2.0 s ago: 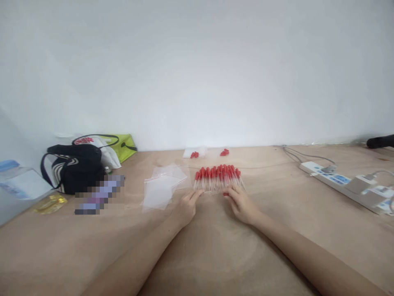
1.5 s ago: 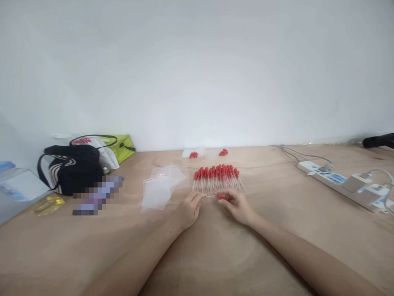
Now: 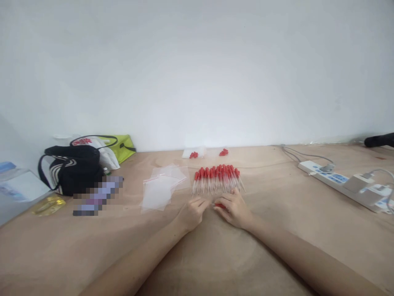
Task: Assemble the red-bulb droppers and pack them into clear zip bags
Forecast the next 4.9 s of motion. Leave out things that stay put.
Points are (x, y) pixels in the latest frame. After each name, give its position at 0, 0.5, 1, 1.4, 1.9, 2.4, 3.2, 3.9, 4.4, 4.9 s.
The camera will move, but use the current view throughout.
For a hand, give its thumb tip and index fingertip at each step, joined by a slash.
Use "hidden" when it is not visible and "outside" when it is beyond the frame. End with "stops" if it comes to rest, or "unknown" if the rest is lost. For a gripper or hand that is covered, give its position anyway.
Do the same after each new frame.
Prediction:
red-bulb dropper: (216, 205) (219, 189) (243, 177) (243, 178) (247, 178) (255, 180) (239, 198) (228, 217) (221, 219) (217, 217)
clear zip bag: (156, 194) (156, 194) (158, 194) (157, 186) (201, 214) (209, 218) (206, 218) (205, 215) (212, 216) (213, 216)
left hand: (203, 207)/(211, 207) (205, 198)/(209, 193) (159, 188)/(152, 183) (164, 181)/(164, 177) (198, 200)/(201, 199) (209, 218)/(215, 204) (214, 231)/(218, 206) (215, 225)/(218, 202) (206, 221)/(213, 211) (206, 219)/(213, 215)
right hand: (215, 208)/(215, 208) (219, 189)/(219, 182) (243, 177)/(250, 169) (242, 177)/(246, 180) (248, 177)/(251, 173) (254, 176)/(260, 171) (239, 193)/(242, 190) (228, 211)/(231, 208) (225, 212)/(225, 211) (235, 189)/(236, 192)

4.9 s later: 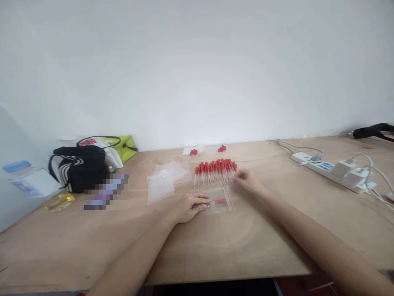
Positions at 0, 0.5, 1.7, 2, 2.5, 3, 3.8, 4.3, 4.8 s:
red-bulb dropper: hidden (224, 163) (242, 183) (230, 188) (218, 195) (214, 195) stops
red-bulb dropper: hidden hidden hidden hidden hidden hidden (228, 159) (244, 178) (243, 181)
left hand: (207, 206)/(213, 203) (203, 207)/(212, 203) (204, 206)/(209, 196) (206, 206)/(211, 193) (206, 206)/(212, 194) (207, 207)/(213, 200) (207, 208)/(212, 200) stops
right hand: (233, 179)/(234, 183) (220, 160)/(222, 161) (245, 174)/(248, 178) (230, 185)/(233, 184) (226, 193)/(225, 191) (231, 177)/(232, 178) (230, 166)/(232, 169) (240, 176)/(247, 171) (239, 179)/(246, 173)

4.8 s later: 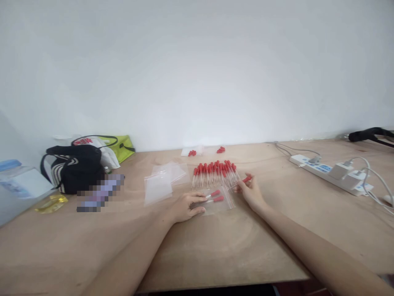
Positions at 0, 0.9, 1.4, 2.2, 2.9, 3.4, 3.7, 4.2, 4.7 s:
red-bulb dropper: (243, 183) (219, 196) (213, 195) stops
red-bulb dropper: hidden hidden hidden (228, 166) (245, 181) (239, 184) (230, 190) (213, 193) (213, 193)
right hand: (238, 180)/(245, 175) (222, 194)/(225, 195) (235, 179)/(235, 180) (229, 170)/(229, 165) (239, 180)/(246, 173) (236, 181)/(239, 181) (227, 192)/(232, 189) (228, 189)/(229, 192) (232, 171)/(232, 169)

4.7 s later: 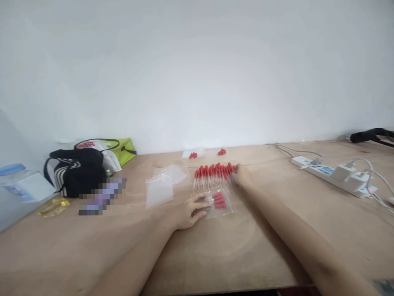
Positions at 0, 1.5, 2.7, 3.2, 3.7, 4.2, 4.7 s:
clear zip bag: (215, 204) (214, 202) (215, 209) (240, 170) (252, 177) stops
red-bulb dropper: (236, 171) (231, 203) (220, 215) hidden hidden hidden hidden
clear zip bag: (159, 192) (159, 192) (159, 192) (159, 189) (160, 187) (206, 201) (210, 205)
left hand: (204, 214)/(213, 206) (206, 212)/(212, 201) (207, 217)/(213, 201) (171, 186)/(165, 180) (163, 189)/(162, 192) (200, 203)/(205, 194) (207, 218)/(212, 207)
right hand: (234, 173)/(234, 171) (232, 201)/(232, 197) (221, 197)/(232, 199) (252, 166)/(256, 170) (256, 175)/(268, 173) (237, 174)/(240, 171) (237, 176)/(246, 163)

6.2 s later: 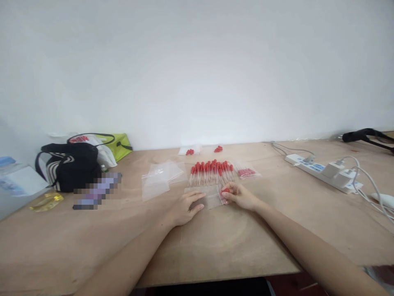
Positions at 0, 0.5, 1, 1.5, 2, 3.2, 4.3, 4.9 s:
red-bulb dropper: (222, 192) (219, 196) (214, 204) stops
red-bulb dropper: hidden hidden hidden hidden (227, 171) (229, 187) (214, 200) (214, 200)
red-bulb dropper: hidden hidden hidden hidden hidden hidden (228, 169) (242, 172)
right hand: (222, 194)/(224, 194) (223, 194)/(226, 194) (224, 200)/(223, 203) (230, 172)/(231, 168) (227, 172)/(227, 170) (228, 188)/(231, 184) (227, 170)/(229, 167) (238, 172)/(244, 162)

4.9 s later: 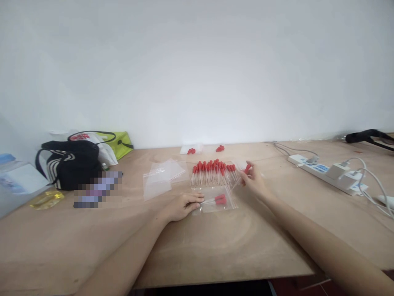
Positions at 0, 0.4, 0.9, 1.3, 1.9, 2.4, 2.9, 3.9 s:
red-bulb dropper: (245, 172) (243, 179) (232, 190) (220, 198) stops
red-bulb dropper: hidden hidden hidden hidden hidden (235, 166) (243, 178) (216, 193)
right hand: (241, 172)/(247, 162) (239, 177)/(244, 173) (231, 189)/(233, 188) (226, 194)/(230, 196) (237, 174)/(237, 175) (232, 169)/(234, 166) (238, 178)/(245, 172) unknown

